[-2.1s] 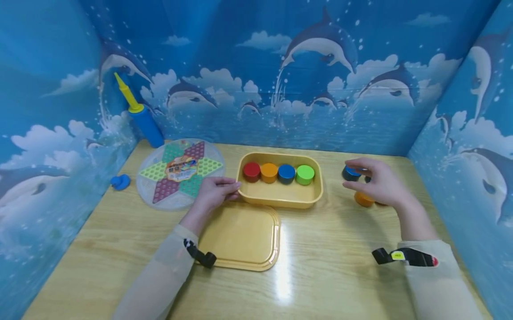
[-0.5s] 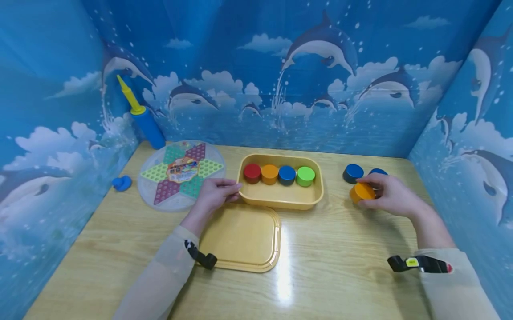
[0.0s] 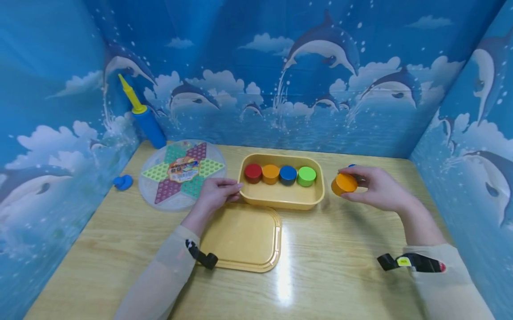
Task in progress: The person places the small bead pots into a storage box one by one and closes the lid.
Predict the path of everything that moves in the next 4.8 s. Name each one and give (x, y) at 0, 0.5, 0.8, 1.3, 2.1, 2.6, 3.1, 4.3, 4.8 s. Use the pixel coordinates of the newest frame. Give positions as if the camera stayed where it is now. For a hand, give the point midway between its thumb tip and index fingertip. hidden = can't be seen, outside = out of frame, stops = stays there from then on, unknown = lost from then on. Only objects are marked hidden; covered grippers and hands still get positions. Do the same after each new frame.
orange bead pot: (344, 184) (312, 178) (294, 178) (274, 177) (257, 187) (251, 187) stops
right hand: (340, 185) (307, 178) (288, 178) (270, 178) (252, 189) (247, 188) (249, 188) (303, 176) (334, 172)

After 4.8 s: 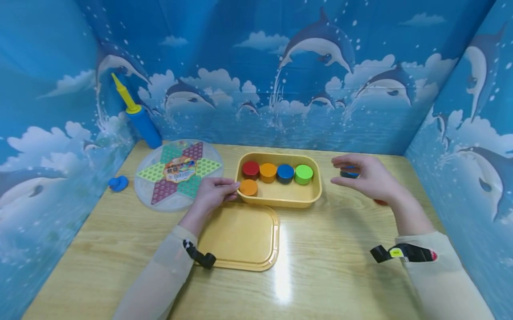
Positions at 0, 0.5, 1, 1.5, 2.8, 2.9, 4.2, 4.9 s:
red bead pot: (381, 202) (381, 202) (381, 202) (384, 195) (379, 188) (377, 186) (332, 173) (298, 172)
right hand: (331, 170) (357, 170) (377, 180) (384, 186) (378, 186) (376, 184) (329, 171) (294, 173)

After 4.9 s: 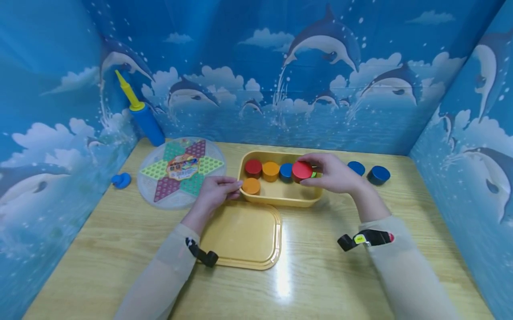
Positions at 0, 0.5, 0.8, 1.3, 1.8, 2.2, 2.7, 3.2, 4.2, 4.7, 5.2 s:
red bead pot: (301, 172) (282, 182) (278, 184) (270, 188) stops
right hand: (297, 172) (278, 181) (274, 183) (267, 188) (266, 188) (267, 187) (273, 184) (308, 170) (351, 163) (349, 168) (347, 165)

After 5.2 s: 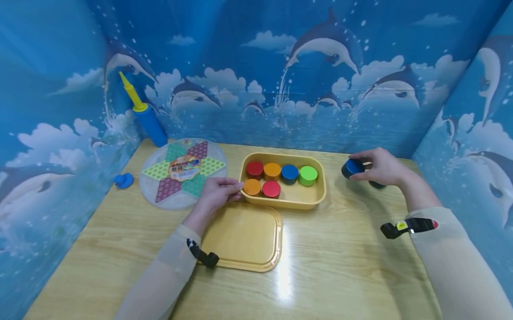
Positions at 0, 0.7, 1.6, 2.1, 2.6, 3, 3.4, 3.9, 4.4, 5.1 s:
dark bead pot with blue lid: (353, 169) (324, 174) (294, 188) (291, 189) stops
right hand: (348, 167) (320, 174) (289, 189) (287, 190) (285, 189) (294, 185) (318, 176) (367, 170) (385, 173) (379, 175)

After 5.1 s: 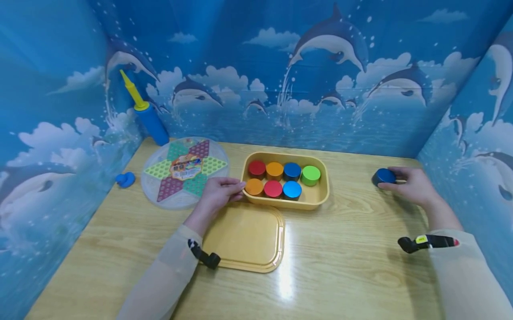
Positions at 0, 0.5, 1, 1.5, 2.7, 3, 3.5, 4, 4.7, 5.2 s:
dark bead pot with blue lid: (384, 179) (372, 177) (348, 178) (327, 178) (312, 189) stops
right hand: (383, 175) (372, 174) (347, 176) (326, 178) (308, 190) (308, 191) (308, 191) (307, 191) (311, 188) (317, 185)

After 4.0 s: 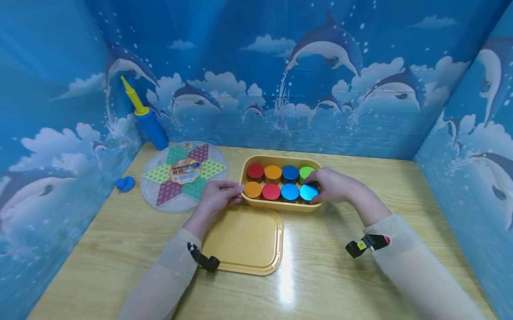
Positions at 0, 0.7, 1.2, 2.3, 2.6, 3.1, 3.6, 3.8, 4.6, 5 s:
left hand: (241, 187) (242, 187) (238, 183) (222, 175) (211, 181) (195, 197) (188, 211) (187, 212) (191, 216) (191, 217)
right hand: (305, 193) (308, 190) (315, 187) (325, 180) (329, 187) (326, 208) (305, 225) (295, 227) (286, 229) (283, 229)

